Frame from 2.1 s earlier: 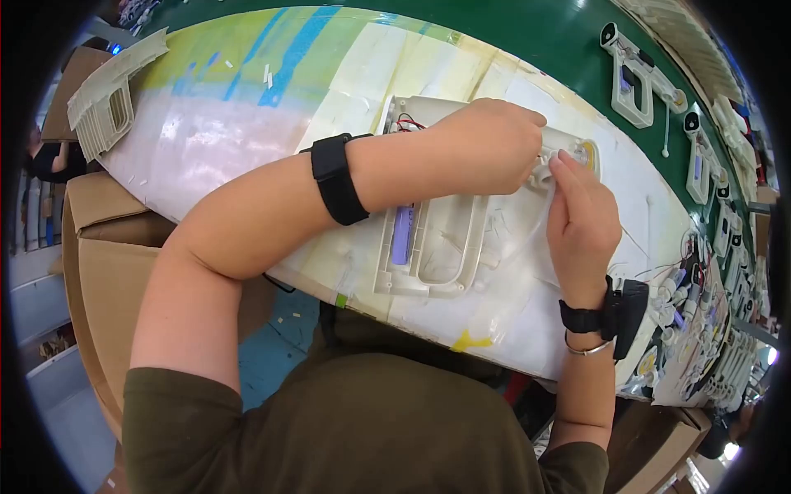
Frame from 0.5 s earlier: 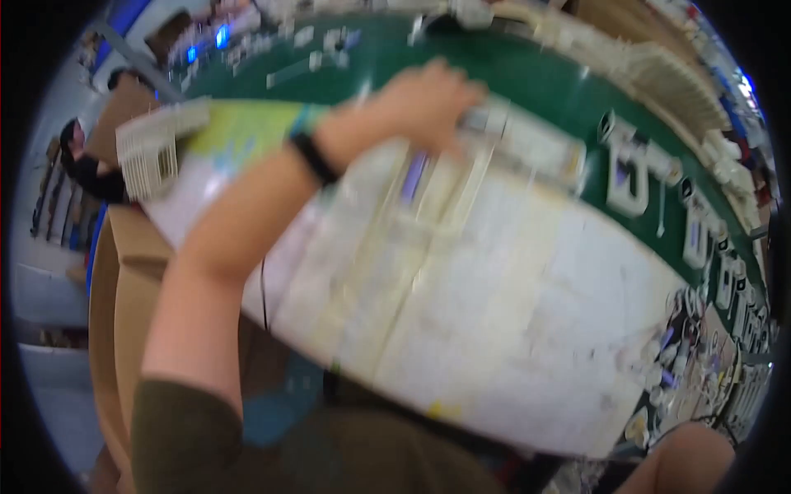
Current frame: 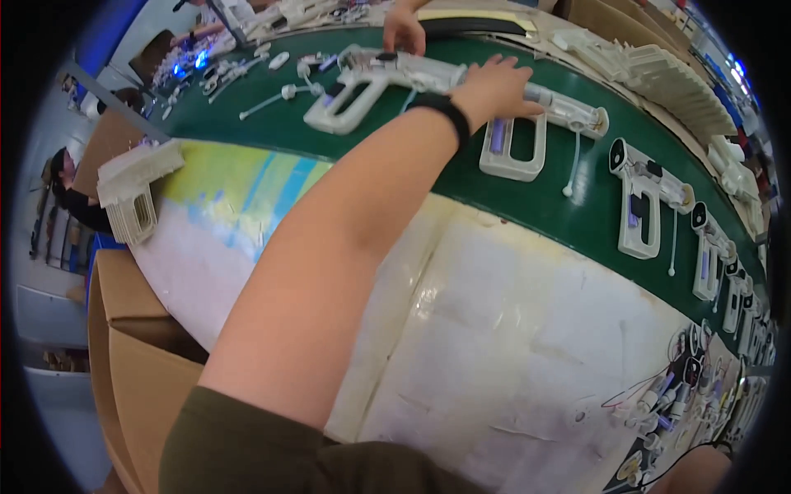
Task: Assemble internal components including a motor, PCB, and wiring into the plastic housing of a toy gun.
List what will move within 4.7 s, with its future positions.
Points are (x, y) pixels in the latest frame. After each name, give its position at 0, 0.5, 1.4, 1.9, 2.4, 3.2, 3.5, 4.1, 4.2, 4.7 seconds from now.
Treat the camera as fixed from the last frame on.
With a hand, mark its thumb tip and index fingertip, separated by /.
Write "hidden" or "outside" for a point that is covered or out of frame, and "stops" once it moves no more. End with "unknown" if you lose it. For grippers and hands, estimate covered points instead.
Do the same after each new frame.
white toy gun housing with fitted components: (531, 117) (605, 311) stops
white plastic toy gun half-shell: hidden hidden (172, 173) (412, 291) (412, 324) (388, 340) (388, 340) (388, 340) (388, 340) (378, 329)
wired motor, circuit board and battery assembly: hidden hidden hidden (648, 393) (647, 389) (617, 415) (590, 447) (407, 319) (408, 299) (407, 304)
left hand: (531, 116)/(522, 77) (197, 159)/(187, 133) (176, 178)/(170, 157) (399, 311)/(420, 256) (451, 383)/(501, 297) (680, 433)/(673, 394) unknown

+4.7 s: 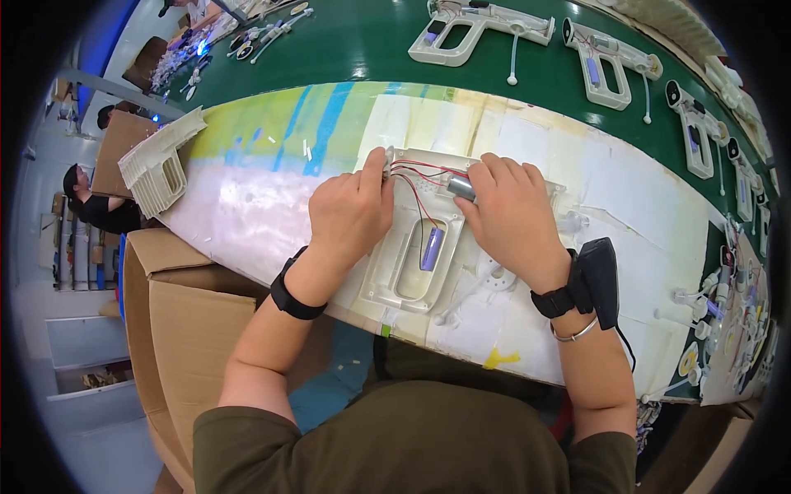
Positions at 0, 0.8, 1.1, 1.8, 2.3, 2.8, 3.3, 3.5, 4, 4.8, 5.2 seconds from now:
white plastic toy gun half-shell: (426, 216) (432, 210) (435, 231) stops
wired motor, circuit board and battery assembly: (451, 185) (460, 177) (462, 180) (462, 180) (471, 177) (451, 186) (414, 190) (408, 182) (403, 183) (415, 188) (458, 194)
left hand: (387, 182)/(381, 149) (374, 194)/(378, 157) (401, 401)/(430, 348) (461, 449)/(486, 447) (428, 256)/(428, 251) (421, 258)/(417, 257) (412, 223)/(409, 221) (395, 217)/(387, 202) (383, 209)/(385, 196) (403, 240)/(407, 217) (380, 253)/(385, 219)
right hand: (466, 205)/(477, 184) (475, 198)/(484, 167) (493, 434)/(491, 340) unknown

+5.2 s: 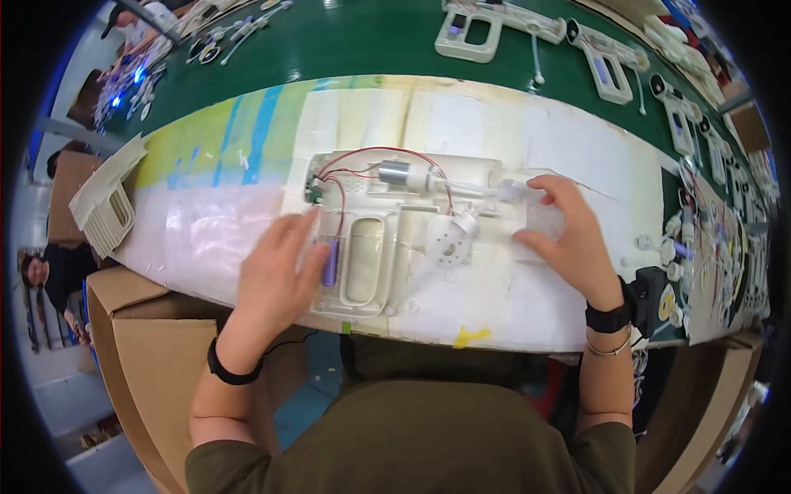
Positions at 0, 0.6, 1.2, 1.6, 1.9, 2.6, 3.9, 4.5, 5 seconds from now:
white plastic toy gun half-shell: (383, 210) (383, 210) (383, 210) (400, 204) (396, 201) (396, 205) (406, 217) (408, 216) (407, 197)
wired motor, circuit board and battery assembly: (398, 175) (427, 188) (412, 174) (404, 166) (401, 169) (399, 173) (423, 161) (426, 160) (403, 163)
left hand: (327, 248)/(327, 212) (441, 191)/(442, 181) (451, 197)/(450, 183) (393, 204)/(388, 136) (395, 209)/(387, 141) (391, 213)/(388, 141) (466, 169)/(461, 167) (463, 175)/(459, 174) (384, 175)/(395, 131)
right hand: (521, 225)/(529, 183) (479, 256)/(463, 236) (482, 187)/(494, 158) (517, 153)/(533, 157) (513, 161)/(526, 163) (498, 164)/(519, 167) (514, 154)/(506, 142) (497, 202)/(489, 181) (473, 177)/(472, 145)

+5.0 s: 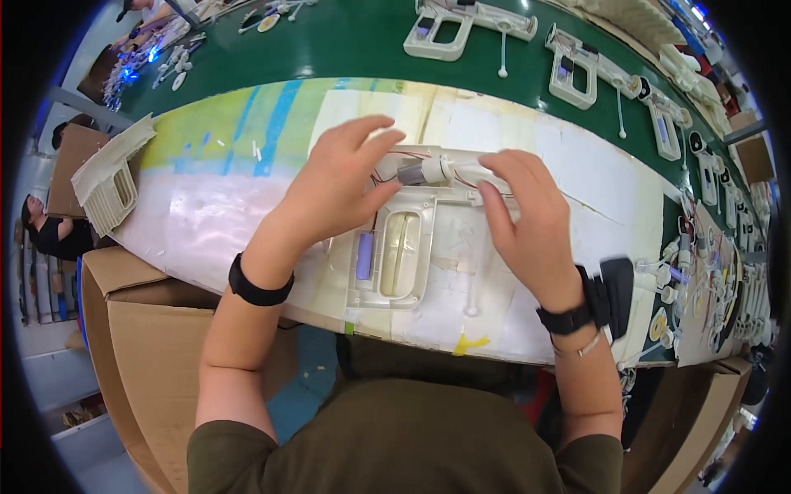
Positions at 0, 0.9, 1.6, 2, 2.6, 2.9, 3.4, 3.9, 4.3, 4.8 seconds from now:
white plastic toy gun half-shell: (414, 207) (414, 215) (378, 186) (390, 186) (390, 183) (315, 115) (371, 11) (388, 11) stops
white plastic toy gun half-shell: hidden hidden hidden hidden hidden hidden hidden hidden (103, 164) (123, 140)
wired motor, circuit board and battery assembly: (418, 173) (418, 173) (405, 144) (388, 151) (397, 153) (306, 76) outside stops
left hand: (393, 183)/(408, 142) (405, 273)/(374, 187) (311, 276)/(296, 185) (371, 270)/(334, 195) (367, 260)/(337, 192) (305, 196)/(270, 127) (364, 51)/(331, 27) (163, 120)/(139, 106) (103, 165)/(89, 151) (126, 142)/(126, 136)
right hand: (480, 193)/(481, 162) (469, 220)/(475, 189) (479, 221)/(483, 199) (494, 199)/(492, 186) (480, 191)/(481, 183) (501, 180)/(499, 171) (465, 204)/(467, 195) (454, 192)/(453, 187) (469, 182)/(470, 180) (449, 179)/(452, 175)

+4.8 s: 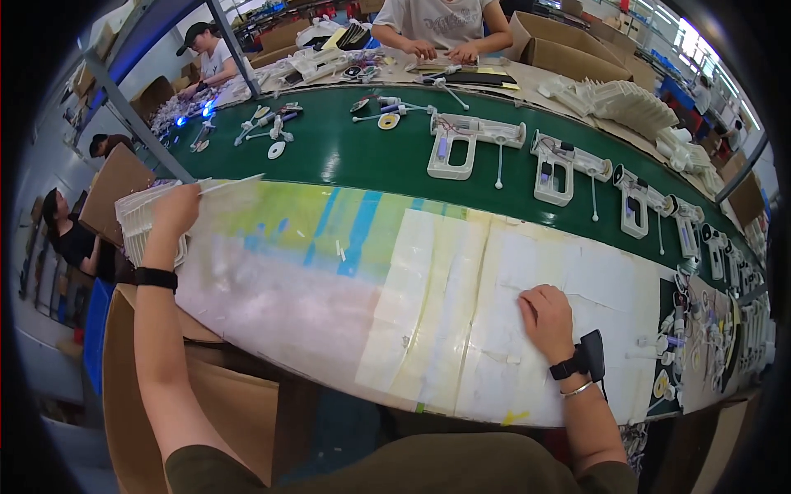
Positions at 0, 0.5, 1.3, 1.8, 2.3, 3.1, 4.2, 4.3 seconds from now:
white plastic toy gun half-shell: (198, 198) (405, 299) stops
wired motor, circuit board and battery assembly: (386, 110) (386, 110) (386, 110) (386, 110) (386, 110) (390, 115) (597, 283) (598, 293)
left hand: (196, 200)/(196, 193) (424, 186)/(417, 179) (440, 145)/(433, 143) (442, 148)/(435, 146) (432, 130)/(428, 130) (369, 118)/(347, 107) (554, 262)/(642, 132) (555, 262)/(641, 132)
right hand: (524, 301)/(527, 299) (514, 306)/(518, 305) (501, 315)/(504, 308) (497, 313)/(501, 305) (498, 301)/(498, 289) (473, 314)/(475, 301) (572, 264)/(495, 281) (573, 283)/(493, 293)

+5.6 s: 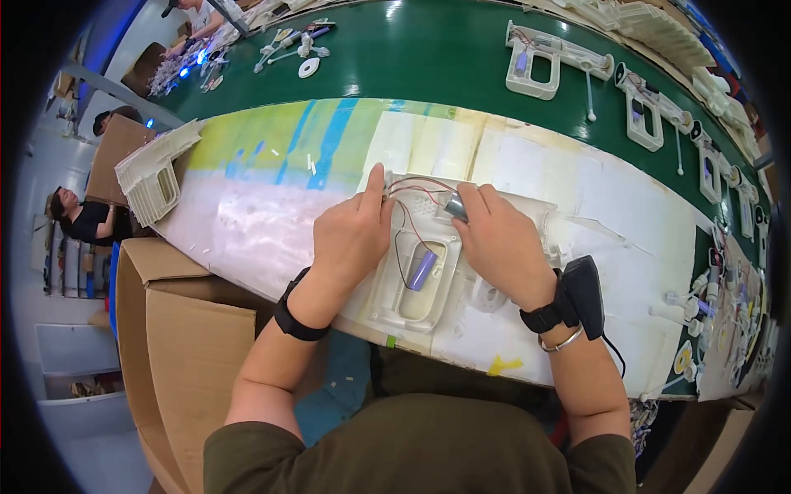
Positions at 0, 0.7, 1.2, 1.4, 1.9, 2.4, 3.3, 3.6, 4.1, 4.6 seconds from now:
white plastic toy gun half-shell: (433, 241) (465, 243) (519, 278) (524, 270) (550, 292) (552, 300) stops
wired motor, circuit board and battery assembly: (442, 207) (473, 214) (540, 251) (529, 250) (537, 273) (534, 276) (533, 271) (534, 269) (528, 268) (549, 262)
left hand: (387, 203)/(378, 165) (407, 221)/(402, 178) (463, 255)/(468, 225) (495, 299)/(513, 275) (488, 304)/(493, 272) (513, 319)/(512, 294) (510, 331)/(516, 316) (512, 331)/(520, 319) (510, 317)/(508, 308) (506, 259)/(501, 224)
right hand: (457, 230)/(465, 205) (486, 230)/(488, 205) (540, 255)/(551, 240) (539, 254)/(550, 237) (552, 292)/(548, 270) (544, 262)/(532, 259) (541, 268)/(536, 272) (534, 268)/(532, 269) (533, 273)/(532, 274) (547, 293)/(545, 291)

